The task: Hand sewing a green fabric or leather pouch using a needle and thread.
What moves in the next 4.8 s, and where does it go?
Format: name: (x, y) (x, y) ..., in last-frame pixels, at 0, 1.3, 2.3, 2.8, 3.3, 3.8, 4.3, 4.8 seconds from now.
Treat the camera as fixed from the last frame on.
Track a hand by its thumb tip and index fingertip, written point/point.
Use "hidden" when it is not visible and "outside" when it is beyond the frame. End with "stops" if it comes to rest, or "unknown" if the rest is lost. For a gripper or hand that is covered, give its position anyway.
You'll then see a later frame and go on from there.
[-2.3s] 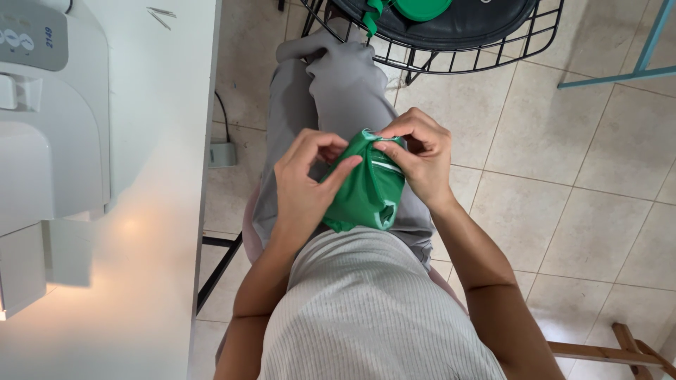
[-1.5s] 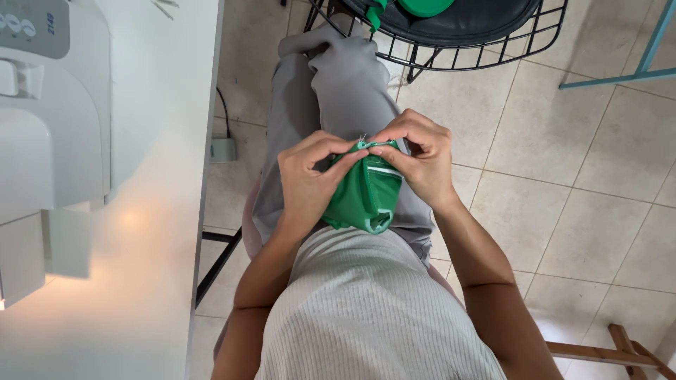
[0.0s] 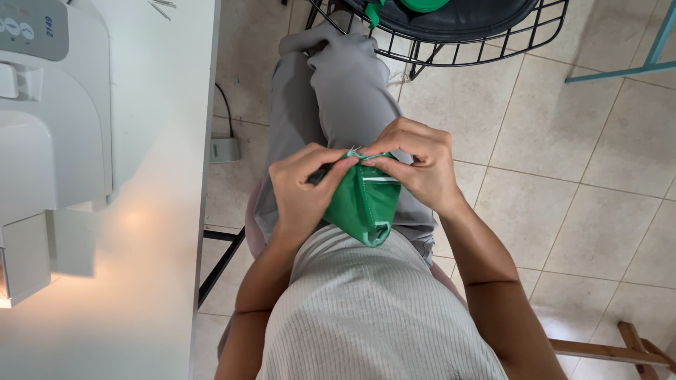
green fabric pouch with white trim: (364, 198) (363, 197) (309, 179) (303, 172) (302, 169) (294, 144) (299, 139) (297, 145)
left hand: (350, 156)/(352, 156) (349, 158)/(349, 153) (291, 160)/(286, 159) (288, 158)/(283, 156) (282, 153)/(278, 153) (289, 145)/(293, 149) (297, 150)/(297, 153) (303, 156)/(303, 152)
right hand: (363, 158)/(365, 155) (359, 160)/(362, 138) (206, 38)/(173, 5) (219, 54)/(194, 26) (223, 53)/(215, 51) (310, 165)/(312, 165) stops

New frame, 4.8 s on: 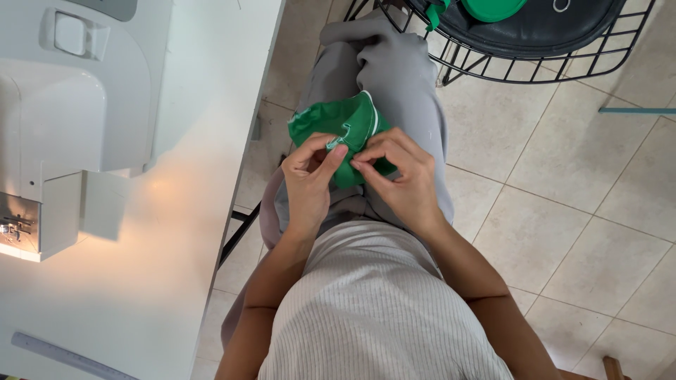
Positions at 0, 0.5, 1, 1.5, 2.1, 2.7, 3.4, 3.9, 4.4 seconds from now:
green fabric pouch with white trim: (342, 135) (343, 145) (359, 164) (345, 159) (337, 173) (333, 167) (333, 163) (330, 145) (326, 144)
left hand: (345, 147)/(344, 143) (350, 155)/(355, 155) (350, 163)/(356, 163) (341, 156)/(339, 149) (326, 159)/(321, 154) (322, 150)/(318, 144) (317, 150)/(313, 144) (319, 143)/(325, 143) (324, 152)/(328, 150)
right hand: (355, 156)/(357, 158) (361, 169)/(371, 157) (368, 159)/(362, 128) (349, 156)/(357, 145) (270, 41)/outside (261, 46)/(245, 21) (276, 57)/(272, 54) (337, 160)/(342, 158) (339, 163)/(338, 166)

